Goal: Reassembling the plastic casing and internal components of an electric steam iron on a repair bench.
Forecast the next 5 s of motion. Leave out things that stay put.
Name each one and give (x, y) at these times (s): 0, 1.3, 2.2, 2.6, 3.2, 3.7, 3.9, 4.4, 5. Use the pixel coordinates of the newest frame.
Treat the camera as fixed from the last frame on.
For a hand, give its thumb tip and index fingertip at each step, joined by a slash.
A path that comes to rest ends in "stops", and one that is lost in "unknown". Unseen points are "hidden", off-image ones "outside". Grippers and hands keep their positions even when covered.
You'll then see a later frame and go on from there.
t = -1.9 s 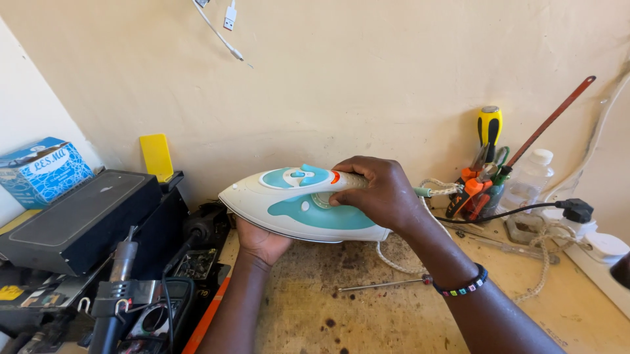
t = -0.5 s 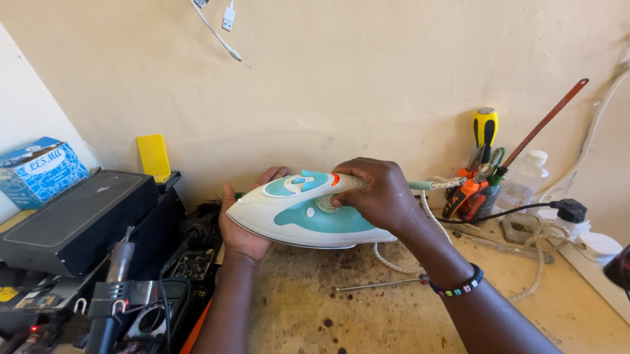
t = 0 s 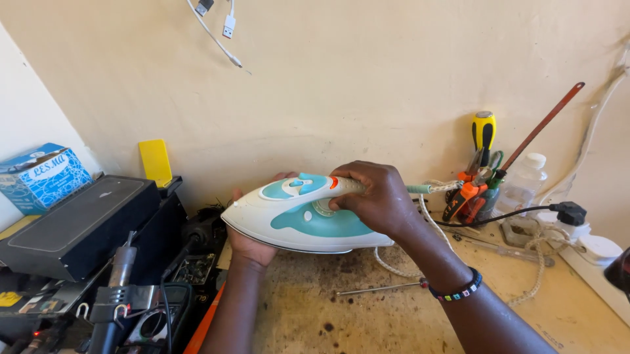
white and teal steam iron: (307, 214) (304, 217) (300, 216) (304, 214) (296, 206) (298, 204) (299, 204) (304, 198) (305, 194)
left hand: (233, 190)/(269, 168) (251, 190)/(287, 167) (247, 190)/(285, 166) (228, 187)/(264, 161) (228, 187)/(262, 163) (227, 231)/(258, 207) (229, 231)/(260, 208) (226, 227)/(257, 204) (226, 183)/(261, 161)
right hand: (334, 202)/(330, 180) (330, 201)/(329, 179) (325, 201)/(326, 180) (328, 200)/(329, 178) (324, 190)/(327, 170) (325, 188)/(329, 168) (327, 189)/(331, 169) (332, 185)/(337, 165) (332, 180)/(339, 160)

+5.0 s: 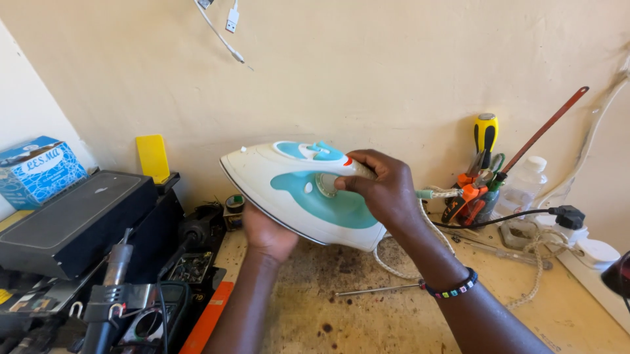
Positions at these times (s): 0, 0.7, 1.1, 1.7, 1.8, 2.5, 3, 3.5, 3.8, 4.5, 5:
white and teal steam iron: (305, 197) (310, 206) (308, 212) (313, 236) (319, 241) (320, 238) stops
left hand: (224, 184)/(260, 162) (214, 185)/(253, 160) (200, 187)/(252, 162) (311, 235)/(306, 204) (314, 234)/(308, 211) (311, 235)/(305, 215) (307, 237)/(304, 216) (304, 239)/(302, 216) (307, 240)/(306, 213) (304, 238)/(308, 208) (303, 237)/(308, 205)
right hand: (334, 184)/(342, 163) (337, 194)/(341, 174) (334, 199)/(335, 178) (323, 221)/(317, 198) (320, 225)/(313, 203) (335, 245)/(322, 233) (308, 236)/(316, 224) (307, 237)/(317, 224) (315, 235)/(311, 229) (311, 233)/(318, 225) (313, 233)/(317, 222)

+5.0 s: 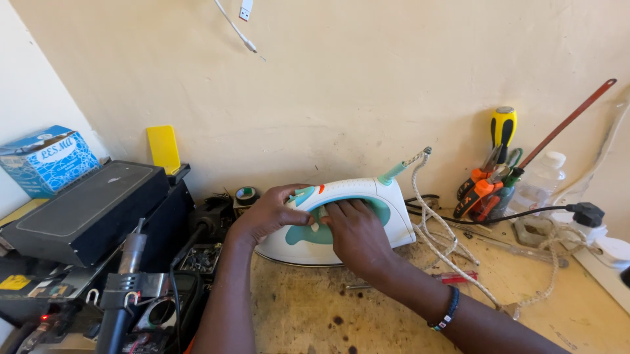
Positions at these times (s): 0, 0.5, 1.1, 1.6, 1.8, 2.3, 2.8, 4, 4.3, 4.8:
left hand: (316, 223)/(320, 192) (316, 223)/(318, 191) (317, 226)/(317, 190) (316, 226)/(316, 189) (317, 225)/(317, 188) (318, 223)/(318, 187) (311, 198)/(313, 182) (257, 162)/(314, 182) stops

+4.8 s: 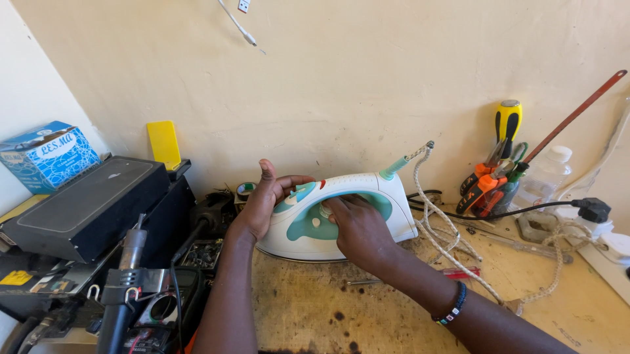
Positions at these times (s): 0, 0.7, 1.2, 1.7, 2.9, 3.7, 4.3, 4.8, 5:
left hand: (260, 159)/(315, 178) (259, 159)/(316, 179) (261, 159)/(317, 179) (271, 159)/(318, 179) (321, 216)/(316, 184) stops

